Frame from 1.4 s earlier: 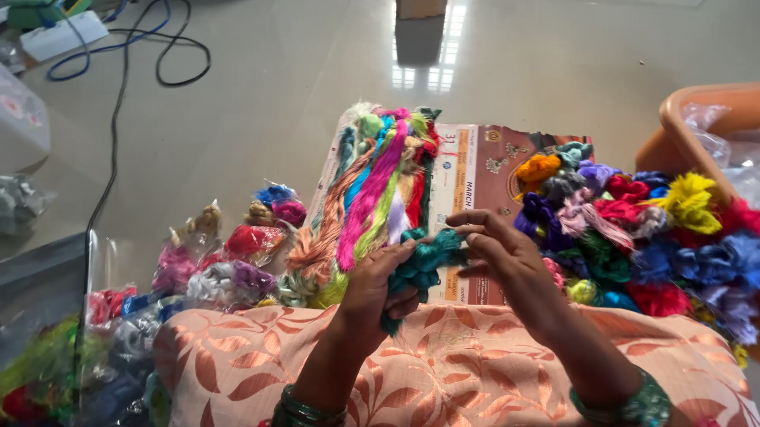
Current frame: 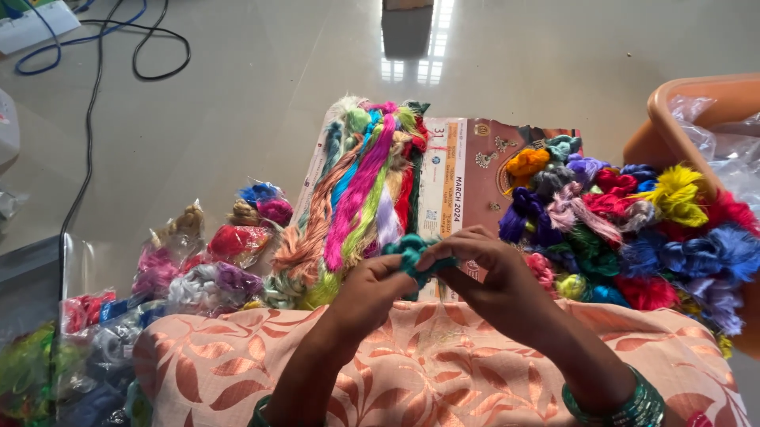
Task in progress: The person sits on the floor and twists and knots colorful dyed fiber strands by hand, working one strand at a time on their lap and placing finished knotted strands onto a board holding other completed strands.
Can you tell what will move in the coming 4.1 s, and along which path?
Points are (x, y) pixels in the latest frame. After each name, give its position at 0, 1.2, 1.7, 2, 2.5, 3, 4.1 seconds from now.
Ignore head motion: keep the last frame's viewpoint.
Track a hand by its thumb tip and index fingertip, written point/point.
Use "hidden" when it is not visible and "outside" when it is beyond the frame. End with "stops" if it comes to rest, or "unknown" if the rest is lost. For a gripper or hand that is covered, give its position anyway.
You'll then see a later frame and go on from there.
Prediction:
teal fiber bundle: (416, 257) (427, 289) (430, 280) (436, 275) (411, 274) (424, 268) (436, 250)
left hand: (412, 277)/(422, 278) (415, 259)/(430, 274) (423, 271)/(410, 252) (428, 269)/(422, 264) (396, 248)/(421, 253) (407, 246)/(431, 265) (417, 264)/(430, 247)
right hand: (433, 272)/(424, 264) (444, 255)/(421, 256) (435, 274)/(430, 273) (438, 270)/(440, 269) (429, 267)/(435, 254) (445, 256)/(430, 232) (460, 237)/(463, 231)

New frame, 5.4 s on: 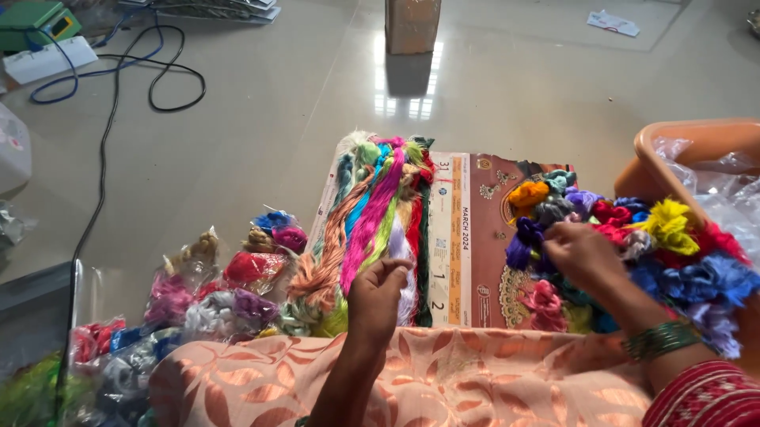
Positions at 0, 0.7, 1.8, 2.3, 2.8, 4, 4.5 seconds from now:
magenta fiber strand: (375, 211) (375, 211) (375, 211) (403, 207) (412, 218) (493, 234) (475, 250)
left hand: (403, 269)/(413, 266) (376, 262)/(386, 257) (428, 294)/(436, 294) (426, 294)/(434, 296) (429, 293)/(438, 293) (406, 270)/(413, 272) (402, 259)/(411, 259)
right hand: (547, 246)/(549, 241) (481, 249)/(476, 246) (495, 213)/(488, 206) (457, 191)/(452, 194) (475, 214)/(469, 210) (516, 147)/(493, 150) (489, 171)/(472, 167)

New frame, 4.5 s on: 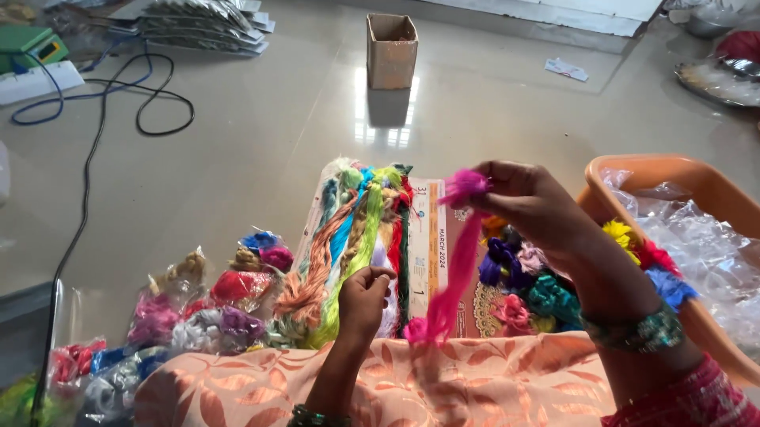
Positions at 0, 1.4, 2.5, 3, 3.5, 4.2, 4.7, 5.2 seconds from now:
magenta fiber strand: (458, 263) (570, 247) (578, 278) (632, 283) outside (559, 280) (554, 261) (533, 314)
left hand: (386, 277)/(395, 277) (407, 298)/(413, 288) (429, 354)/(419, 320) (476, 316)/(472, 307) (552, 352)/(549, 240) (423, 351)/(424, 331) (361, 323)/(350, 295) (371, 320)/(361, 299)
right hand: (468, 195)/(453, 192) (640, 241)/(622, 210) (730, 238)/(729, 210) outside (709, 242)/(693, 223) (753, 228)/(721, 201) (544, 198)/(519, 180) (530, 182)/(506, 168)

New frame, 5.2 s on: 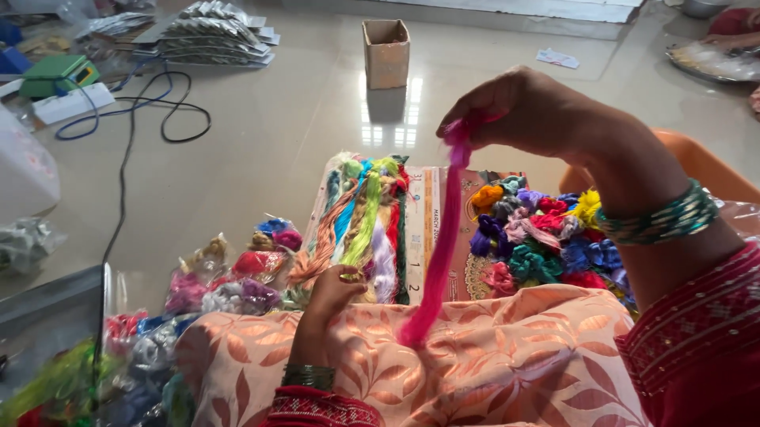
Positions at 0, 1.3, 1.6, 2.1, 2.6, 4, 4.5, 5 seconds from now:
magenta fiber strand: (449, 225) (470, 226) (472, 212) (432, 253) (403, 265) (417, 243) (416, 239) (431, 225)
left hand: (364, 288)/(356, 271) (467, 265)/(440, 209) (468, 233)/(480, 247) (398, 226)/(416, 229) (403, 227)/(425, 248) (406, 244)/(412, 247) (400, 238)/(410, 241) (395, 240)/(397, 230)
right hand: (462, 140)/(445, 131) (484, 157)/(473, 144) (527, 133)/(508, 126) (516, 330)/(482, 326) (443, 232)/(442, 231) (436, 224)/(435, 220) (425, 236)/(413, 217) (474, 191)/(463, 180)

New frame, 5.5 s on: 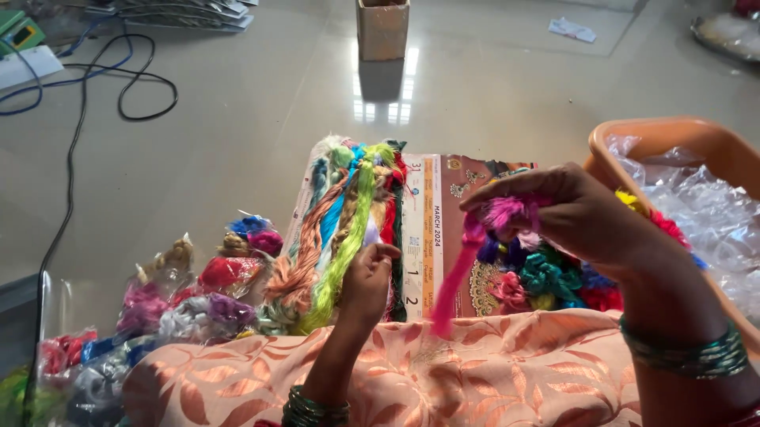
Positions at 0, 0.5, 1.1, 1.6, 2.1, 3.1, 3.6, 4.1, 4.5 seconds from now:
magenta fiber strand: (470, 242) (435, 246) (443, 233) (519, 225) (488, 239) (510, 226) (522, 221) (519, 208) (519, 203)
left hand: (387, 262)/(396, 259) (393, 266)/(397, 232) (426, 257)/(421, 247) (431, 318)/(429, 317) (464, 291)/(467, 261) (480, 301)/(479, 275) (479, 310)/(474, 276) (480, 303)/(456, 247) (472, 295)/(435, 239)
right hand: (502, 222)/(473, 202) (479, 207)/(458, 191) (497, 226)/(471, 201) (610, 152)/(588, 119) (562, 182)/(538, 145) (587, 170)/(568, 141) (607, 175)/(585, 139) (623, 184)/(586, 137) (630, 183)/(592, 139)

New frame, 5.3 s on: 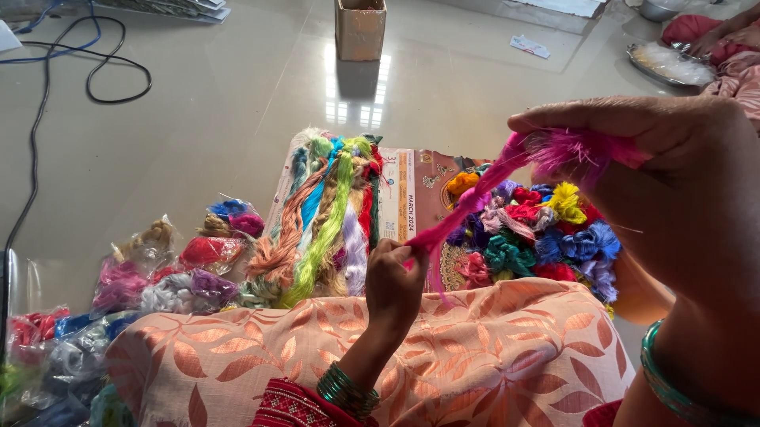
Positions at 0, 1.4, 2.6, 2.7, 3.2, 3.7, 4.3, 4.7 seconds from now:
magenta fiber strand: (483, 190) (536, 202) (493, 220) (496, 225) (479, 204) (500, 208) (496, 219) (493, 217)
left hand: (426, 242)/(417, 250) (402, 283)/(401, 285) (394, 284)/(393, 281) (393, 239)/(395, 243) (419, 246)/(418, 230) (398, 294)/(397, 303) (469, 266)/(464, 260) (454, 261)/(459, 264)
right hand: (566, 162)/(531, 127) (601, 127)/(598, 92) (563, 183)/(536, 144) (567, 186)/(536, 147) (560, 182)/(543, 142) (602, 161)/(584, 123) (581, 184)/(555, 141) (594, 178)/(566, 137)

